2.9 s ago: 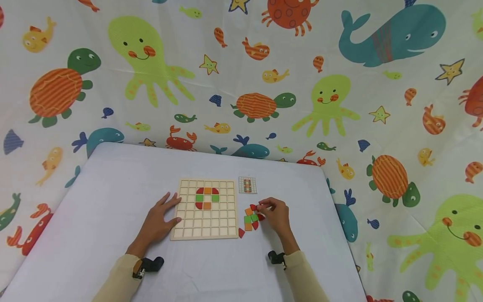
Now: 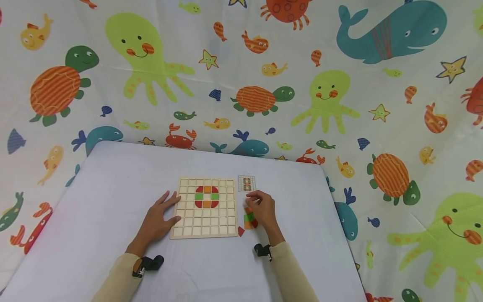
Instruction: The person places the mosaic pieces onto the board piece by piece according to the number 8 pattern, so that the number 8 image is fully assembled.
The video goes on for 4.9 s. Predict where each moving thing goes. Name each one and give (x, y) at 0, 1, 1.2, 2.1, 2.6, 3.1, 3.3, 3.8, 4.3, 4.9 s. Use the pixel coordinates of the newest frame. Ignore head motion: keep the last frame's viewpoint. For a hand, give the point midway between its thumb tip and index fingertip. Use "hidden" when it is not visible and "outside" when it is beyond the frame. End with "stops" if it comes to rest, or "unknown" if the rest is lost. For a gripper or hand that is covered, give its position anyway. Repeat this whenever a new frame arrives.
orange square tile: (248, 210) (248, 210) (248, 210) (247, 207) (225, 205) (208, 212) stops
right hand: (242, 198) (246, 206) (245, 207) (243, 206) (221, 205) (204, 209) (203, 209) (203, 210) (203, 211) (228, 201)

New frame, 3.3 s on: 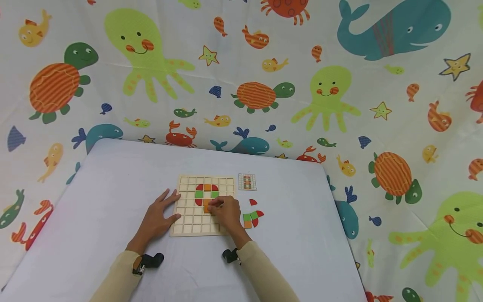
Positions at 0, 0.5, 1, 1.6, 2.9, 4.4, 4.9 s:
red quarter-circle tile: (253, 202) (253, 202) (253, 202) hidden (230, 202) (215, 209) (214, 209)
right hand: (203, 207) (203, 208) (203, 209) (228, 199) (228, 202) (213, 207) (237, 205)

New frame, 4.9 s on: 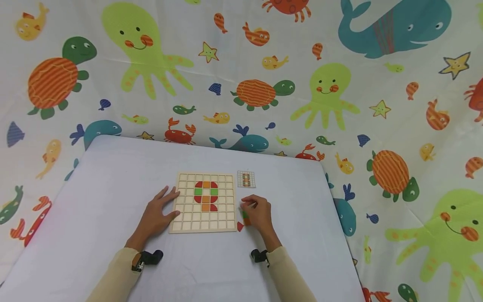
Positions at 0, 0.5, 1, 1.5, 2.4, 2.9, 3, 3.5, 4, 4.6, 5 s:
red quarter-circle tile: (259, 211) (258, 210) (258, 211) (240, 206) (199, 208) stops
right hand: (237, 203) (254, 211) (254, 211) (235, 208) (195, 207) (193, 206) (193, 207) (197, 203) (221, 203) (246, 210) (246, 212)

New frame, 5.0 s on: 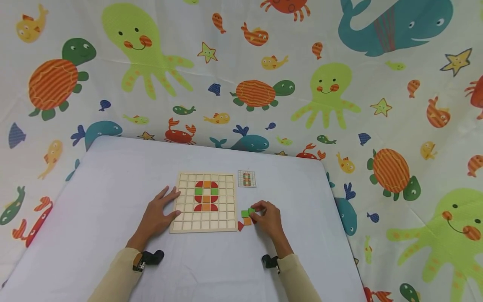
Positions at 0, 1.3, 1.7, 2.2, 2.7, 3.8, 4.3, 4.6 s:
green square tile: (251, 211) (215, 209) (202, 214) (197, 216) stops
right hand: (247, 212) (211, 209) (199, 213) (195, 214) (192, 214) (230, 209) (239, 215) (239, 215)

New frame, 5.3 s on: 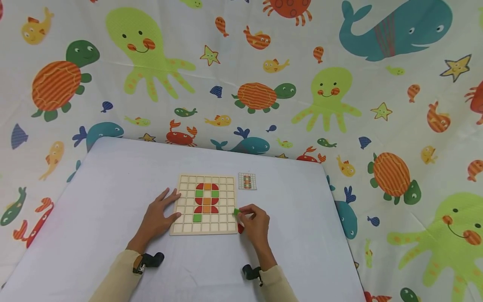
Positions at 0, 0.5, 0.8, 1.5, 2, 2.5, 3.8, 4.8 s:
green square tile: (236, 212) (218, 215) (215, 216) stops
red quarter-circle tile: (241, 228) hidden hidden hidden hidden hidden (242, 228) (215, 225)
right hand: (235, 213) (217, 214) (212, 214) (211, 215) (211, 216) (214, 215) (236, 231) (211, 225)

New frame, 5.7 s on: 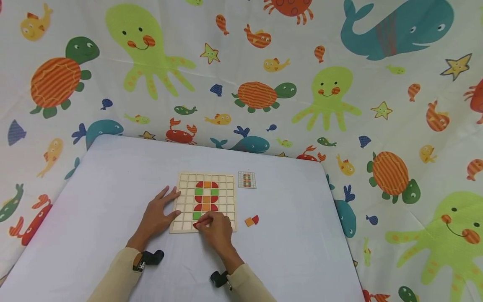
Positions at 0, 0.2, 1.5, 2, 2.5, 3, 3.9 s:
right hand: (192, 224) (192, 224) (191, 225) (191, 223) (215, 216) (243, 218) (247, 223)

